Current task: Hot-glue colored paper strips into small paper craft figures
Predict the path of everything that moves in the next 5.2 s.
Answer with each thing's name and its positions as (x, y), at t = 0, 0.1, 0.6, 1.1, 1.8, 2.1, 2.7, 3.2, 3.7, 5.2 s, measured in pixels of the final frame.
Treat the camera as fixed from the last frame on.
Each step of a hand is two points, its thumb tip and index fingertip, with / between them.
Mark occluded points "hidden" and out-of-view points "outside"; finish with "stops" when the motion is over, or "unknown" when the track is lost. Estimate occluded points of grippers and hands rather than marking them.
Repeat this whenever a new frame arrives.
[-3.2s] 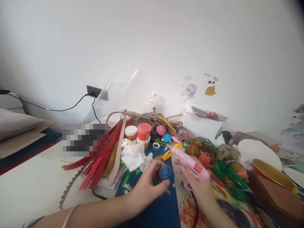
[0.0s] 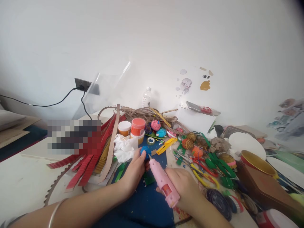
pink hot glue gun: (164, 182) (164, 183) (166, 179) (170, 171) (185, 156) (179, 163) (179, 163) (181, 164) (179, 162) (178, 164)
blue coiled paper figure: (145, 151) (145, 152) (146, 151) (148, 151) (152, 153) (160, 164) (162, 165) (163, 166) (164, 163) (161, 166)
left hand: (149, 149)/(150, 149) (148, 149)/(149, 148) (148, 150)/(150, 155) (150, 149)/(150, 153) (157, 157)/(153, 146) (162, 173)/(161, 157) (164, 173)/(165, 159) (165, 175)/(164, 159) (166, 170)/(165, 159) (163, 174)/(161, 157)
right hand: (158, 184)/(166, 184) (158, 183)/(165, 185) (158, 182)/(167, 183) (163, 174)/(170, 179) (174, 158)/(174, 157) (167, 169)/(169, 160) (169, 168)/(170, 158) (170, 169)/(171, 157) (170, 168)/(171, 155) (168, 169)/(169, 158)

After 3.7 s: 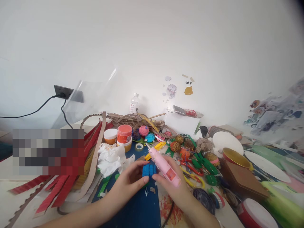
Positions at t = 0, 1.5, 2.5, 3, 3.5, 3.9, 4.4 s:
pink hot glue gun: (164, 167) (164, 169) (165, 167) (161, 172) (157, 177) (152, 186) (158, 177)
blue coiled paper figure: (149, 170) (147, 173) (150, 178) (150, 173) (147, 178) stops
left hand: (150, 176)/(151, 166) (149, 181)/(148, 164) (147, 176)/(149, 164) (146, 171)/(147, 172) (147, 172)/(147, 181) (145, 180)/(145, 183) (148, 171)/(145, 178)
right hand: (155, 174)/(156, 160) (154, 175)/(155, 164) (155, 175)/(155, 167) (152, 178)/(154, 167) (147, 183)/(150, 171) (149, 184)/(147, 179) (148, 184)/(152, 172)

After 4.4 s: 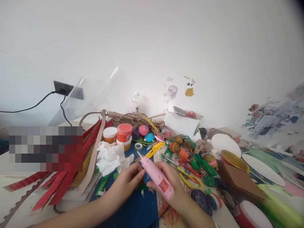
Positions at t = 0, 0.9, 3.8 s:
pink hot glue gun: (157, 177) (161, 173) (151, 182)
blue coiled paper figure: (147, 178) (149, 175) (148, 170)
left hand: (147, 171)/(144, 178) (144, 171)/(142, 180) (143, 175)/(146, 164)
right hand: (147, 184)/(151, 172) (151, 178)/(154, 169) (186, 150)/(187, 156)

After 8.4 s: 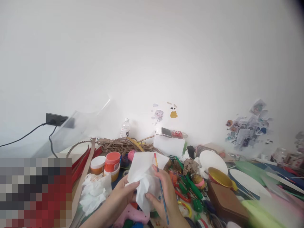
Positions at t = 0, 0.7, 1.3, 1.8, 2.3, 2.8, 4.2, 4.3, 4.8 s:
thin blue paintbrush: (161, 189) (165, 201) (153, 205) (154, 212) (147, 189) (148, 190) (149, 185) (149, 183) (148, 188)
white tissue sheet: (145, 179) (145, 185) (140, 180) (139, 180) (131, 178) (130, 179) (128, 176) (132, 178) (130, 184)
left hand: (142, 181)/(143, 176) (140, 180)/(140, 171) (130, 171)/(138, 169) (136, 175)/(136, 171) (133, 173)/(131, 173) (132, 177)/(125, 184) (126, 166)/(125, 166) (130, 169)/(129, 167) (130, 176)/(130, 167)
right hand: (150, 192)/(153, 176) (157, 196)/(155, 186) (150, 204)/(143, 199) (148, 208)/(142, 199) (151, 194)/(144, 187) (149, 192)/(144, 191) (155, 189)/(149, 184) (156, 189)/(148, 182) (152, 191)/(146, 187)

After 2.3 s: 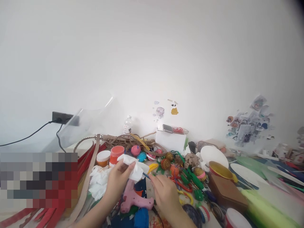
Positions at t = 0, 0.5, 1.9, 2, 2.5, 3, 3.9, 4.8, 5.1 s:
thin blue paintbrush: (150, 178) (150, 180) (152, 174) (151, 173) (150, 177) (154, 177) (154, 173) (154, 175) (150, 180)
white tissue sheet: (134, 168) (133, 169) (132, 166) (136, 168) (134, 173) (136, 167) (130, 164) (141, 160) (136, 166)
left hand: (136, 163)/(134, 164) (135, 168)/(129, 174) (129, 157)/(129, 157) (133, 160)/(133, 159) (134, 166)/(133, 158) (135, 165)/(135, 157) (129, 162)/(126, 151) (138, 164)/(140, 156) (138, 166)/(137, 166)
right hand: (154, 182)/(146, 177) (152, 181)/(147, 181) (157, 178)/(151, 174) (158, 178)/(151, 172) (154, 179)/(148, 176) (158, 178)/(149, 172) (158, 176)/(152, 171) (158, 179)/(150, 173) (155, 184)/(146, 180)

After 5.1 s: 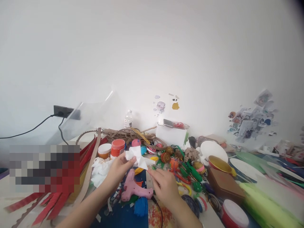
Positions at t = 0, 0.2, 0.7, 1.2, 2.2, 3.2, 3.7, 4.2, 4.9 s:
white tissue sheet: (137, 158) (137, 158) (142, 160) (142, 161) (141, 166) (141, 165) (142, 163) (142, 162) (142, 159)
left hand: (138, 158)/(137, 158) (137, 159)/(130, 164) (142, 165)/(142, 156) (140, 165)/(142, 157) (139, 163)/(142, 156) (137, 166)/(142, 156) (139, 162)/(143, 159) (134, 162)/(139, 158) (136, 160)/(140, 154)
right hand: (155, 175)/(146, 171) (153, 175)/(146, 171) (155, 173)/(149, 167) (155, 173)/(148, 168) (155, 173)/(148, 168) (157, 172)/(149, 167) (156, 172)/(149, 167) (154, 174)/(148, 168) (157, 171)/(152, 168)

